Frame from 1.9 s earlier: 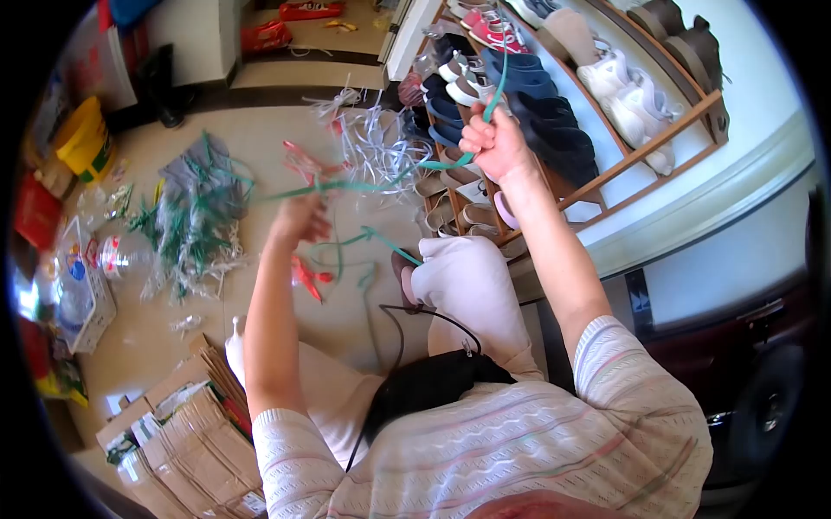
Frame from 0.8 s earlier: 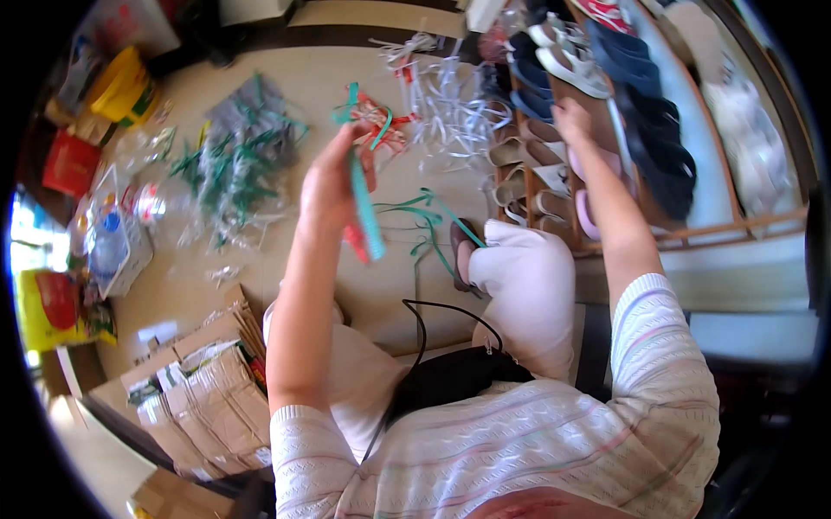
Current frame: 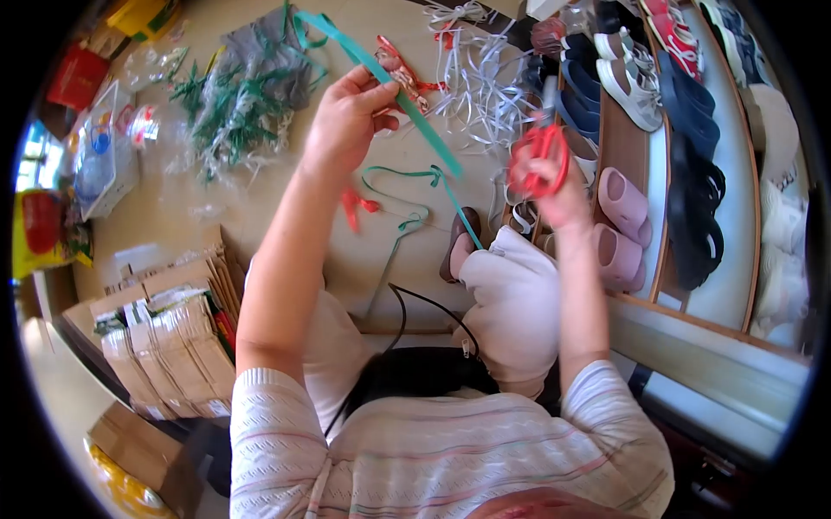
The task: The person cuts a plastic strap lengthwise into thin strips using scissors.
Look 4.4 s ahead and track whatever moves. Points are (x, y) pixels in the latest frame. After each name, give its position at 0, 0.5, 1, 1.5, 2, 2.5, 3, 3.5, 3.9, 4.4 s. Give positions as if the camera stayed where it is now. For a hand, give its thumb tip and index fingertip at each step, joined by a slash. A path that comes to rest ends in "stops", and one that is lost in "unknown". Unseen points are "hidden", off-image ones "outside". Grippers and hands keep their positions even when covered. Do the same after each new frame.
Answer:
green plastic strap: (379, 74) (343, 79) (361, 85) (365, 86) (366, 86) (367, 86) (370, 88) (375, 89) (381, 91) (384, 91)
red-handled scissors: (543, 145) (440, 192) (439, 195) stops
left hand: (392, 81)/(400, 65) (339, 70)/(344, 48) (360, 72)/(365, 51) (361, 73)/(366, 53) (362, 73)/(367, 52) (362, 74)/(369, 54) (365, 75)/(372, 55) (377, 81)/(382, 61) (383, 84)/(390, 64) (392, 87)/(398, 74)
right hand: (537, 157)/(533, 123) (441, 197)/(423, 190) (433, 201)/(421, 193) (433, 202)/(421, 194) (434, 203)/(421, 195) (433, 203)/(423, 196) (428, 204)/(424, 198) (423, 204)/(420, 203) stops

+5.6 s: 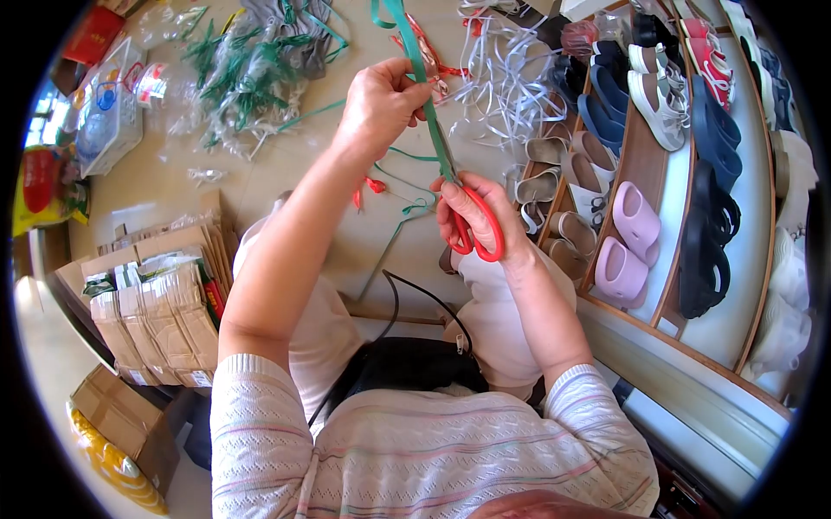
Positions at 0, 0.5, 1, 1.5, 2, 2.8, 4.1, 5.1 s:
green plastic strap: (421, 78) (413, 76) (415, 77) (422, 77) (423, 78) (417, 76) (428, 81) (426, 95)
left hand: (432, 86)/(434, 78) (410, 60)/(419, 68) (416, 67)/(420, 74) (422, 68)/(424, 76) (429, 74)/(420, 83) (421, 70)/(414, 76) (441, 82)/(428, 96) (434, 80)/(437, 88)

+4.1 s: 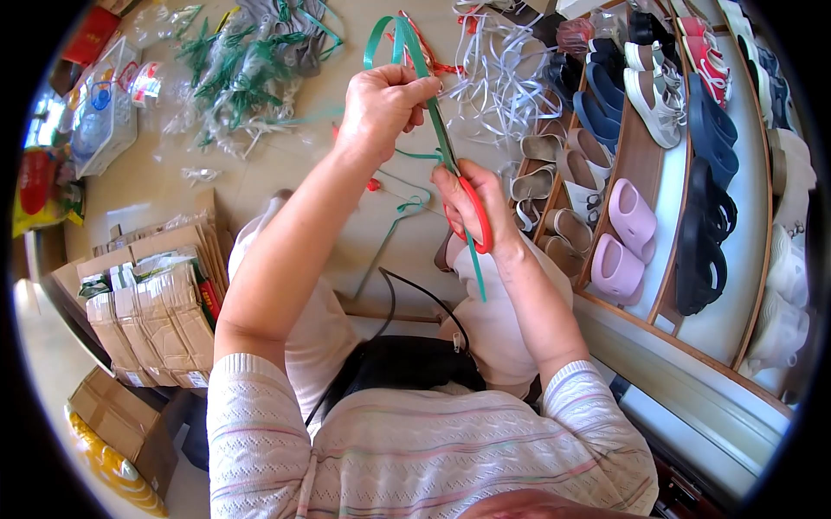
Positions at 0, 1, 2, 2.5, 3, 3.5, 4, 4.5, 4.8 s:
green plastic strap: (423, 78) (422, 91) (432, 101) (429, 112) (425, 144) (422, 151) (422, 149) (424, 151) (414, 135)
red-handled scissors: (461, 180) (459, 179) (462, 179) (478, 187) (476, 205) (469, 208) (469, 208) (467, 208) (473, 203)
left hand: (437, 78)/(424, 93) (429, 76)/(433, 84) (432, 81)/(436, 91) (430, 79)/(432, 112) (416, 138)/(409, 140) (419, 155)/(407, 154) (420, 154)/(410, 154) (420, 157)/(408, 157) (415, 133)/(408, 139)
right hand: (438, 175)/(437, 186) (436, 175)/(437, 185) (439, 173)/(446, 187) (462, 189)/(455, 194) (465, 213)/(456, 216) (451, 219)/(445, 212) (450, 217)/(451, 223) (449, 218)/(445, 214) (456, 211)/(449, 208)

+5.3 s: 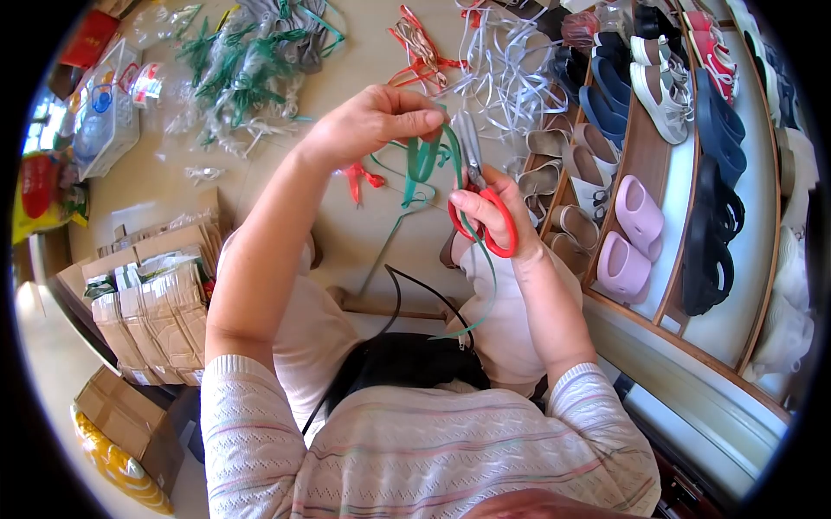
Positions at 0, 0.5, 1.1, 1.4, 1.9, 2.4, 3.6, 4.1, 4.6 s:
green plastic strap: (434, 134) (444, 117) (425, 109) (427, 107) (424, 106) (439, 113) (416, 117) (422, 121) (402, 102)
red-handled scissors: (478, 187) (477, 193) (465, 192) (466, 192) (465, 191) (468, 184) (456, 188) (453, 191) (449, 194)
left hand: (437, 114)/(431, 126) (428, 97)/(447, 112) (423, 97)/(436, 96) (424, 94)/(435, 93) (418, 90)/(430, 89) (434, 108)/(450, 110) (416, 85)/(418, 75) (420, 92)/(419, 85) (401, 70)/(398, 83)
right hand: (456, 198)/(460, 192) (453, 194)/(461, 195) (443, 202)/(450, 205) (442, 196)/(451, 203) (441, 194)/(445, 192) (447, 182)/(440, 184) (435, 193)/(431, 191) (428, 190)/(424, 191) (425, 198)/(426, 199)

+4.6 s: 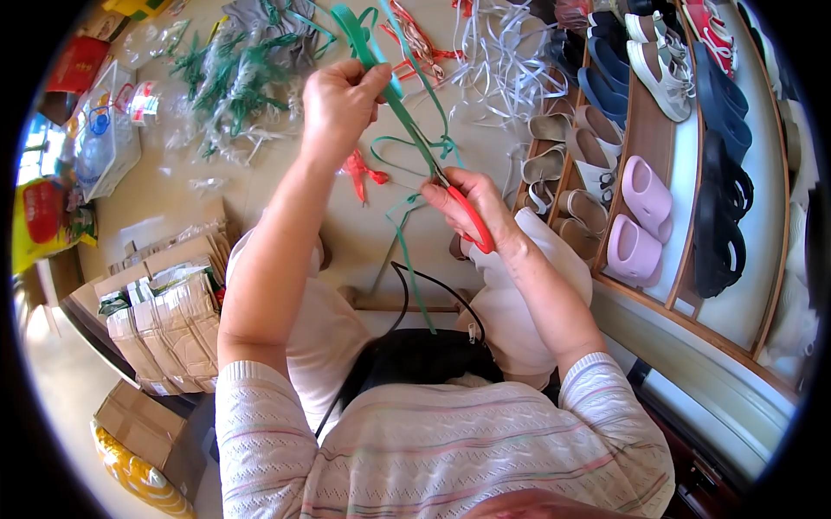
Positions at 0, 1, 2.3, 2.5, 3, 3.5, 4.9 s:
green plastic strap: (392, 99) (410, 109) (401, 106) (410, 111) (414, 114) stops
red-handled scissors: (448, 187) (464, 180) (458, 190) (463, 190) (461, 188) (462, 187) (459, 181)
left hand: (387, 66)/(386, 80) (417, 84)/(408, 92) (396, 71)/(397, 90) (412, 86)/(410, 102) (417, 89)/(415, 105) (414, 86)/(415, 102) (405, 84)/(409, 93)
right hand: (424, 193)/(425, 194) (444, 184)/(434, 184) (433, 197)/(434, 198) stops

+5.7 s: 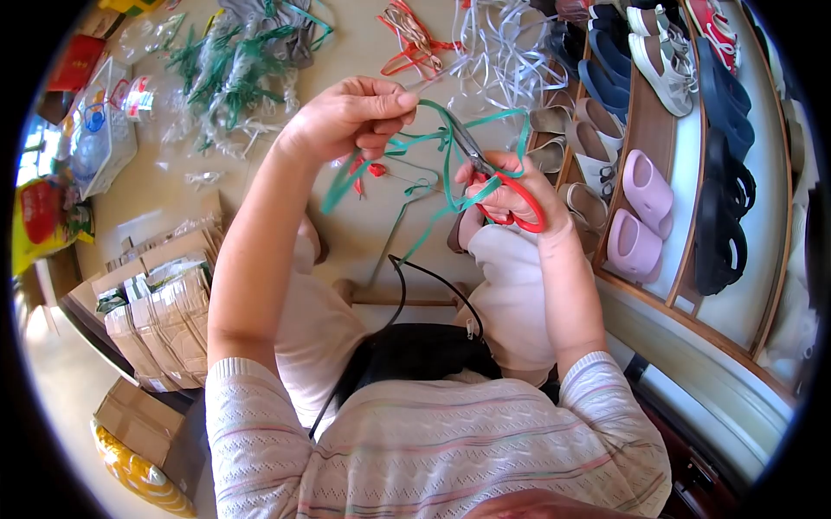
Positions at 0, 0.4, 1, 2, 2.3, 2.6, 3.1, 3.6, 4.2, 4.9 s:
green plastic strap: (426, 106) (416, 113) (392, 90) (409, 114) (411, 114) (414, 117) (413, 136) (390, 127) (390, 141) (387, 151)
red-handled scissors: (491, 174) (484, 176) (542, 175) (488, 172) (489, 175) (491, 178) (484, 183) (478, 179) (466, 188) (456, 192)
left hand: (411, 94)/(407, 123) (397, 106)/(405, 109) (359, 74)/(373, 74) (372, 90)/(390, 94) (369, 86)/(392, 94) (374, 91)/(400, 96) (396, 124)/(394, 123) (378, 119)/(366, 128) (383, 135)/(372, 133) (376, 145)/(372, 145)
right hand: (477, 197)/(466, 180) (477, 195)/(461, 160) (551, 189)/(526, 159) (480, 197)/(461, 173) (484, 199)/(459, 176) (483, 201)/(458, 180) (475, 208)/(454, 189) (466, 203)/(452, 189) (451, 209)/(448, 203) (444, 202)/(436, 201)

